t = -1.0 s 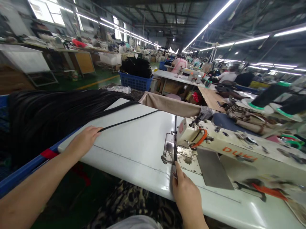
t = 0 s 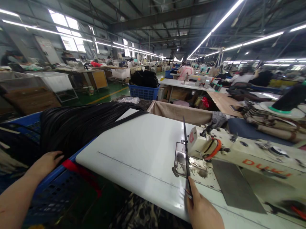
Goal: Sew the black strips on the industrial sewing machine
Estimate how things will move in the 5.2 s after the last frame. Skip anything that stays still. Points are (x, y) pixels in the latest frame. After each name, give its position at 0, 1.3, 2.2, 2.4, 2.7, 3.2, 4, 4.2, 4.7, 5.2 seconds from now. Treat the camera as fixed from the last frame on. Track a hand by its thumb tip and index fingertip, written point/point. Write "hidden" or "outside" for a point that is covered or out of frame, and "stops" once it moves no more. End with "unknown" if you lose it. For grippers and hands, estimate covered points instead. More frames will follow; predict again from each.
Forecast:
long narrow black strip: (187, 159) (186, 160) (186, 158) (184, 148) (183, 140) (183, 131) (185, 126) (186, 125) (185, 123) (179, 127)
right hand: (190, 193)/(189, 178) (190, 196)/(191, 181) (197, 190)/(197, 180) (197, 191)/(197, 183) (198, 191)/(197, 182) (198, 193)/(197, 184) (200, 195)/(196, 184) (200, 195)/(196, 184) stops

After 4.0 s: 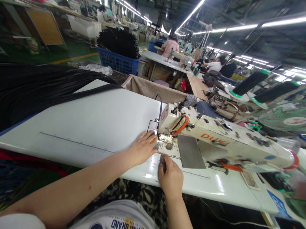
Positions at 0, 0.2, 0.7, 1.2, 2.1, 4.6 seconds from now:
long narrow black strip: (161, 104) (161, 103) (161, 101) (154, 104) (138, 114) (148, 170)
left hand: (157, 150)/(158, 139) (157, 149)/(158, 139) (157, 131)/(161, 130) (157, 131)/(160, 129) (154, 144)/(154, 143) (153, 158)/(157, 153)
right hand: (164, 163)/(163, 155) (165, 163)/(163, 155) (165, 164)/(163, 156) (166, 164)/(163, 156) (165, 165)/(163, 157) outside

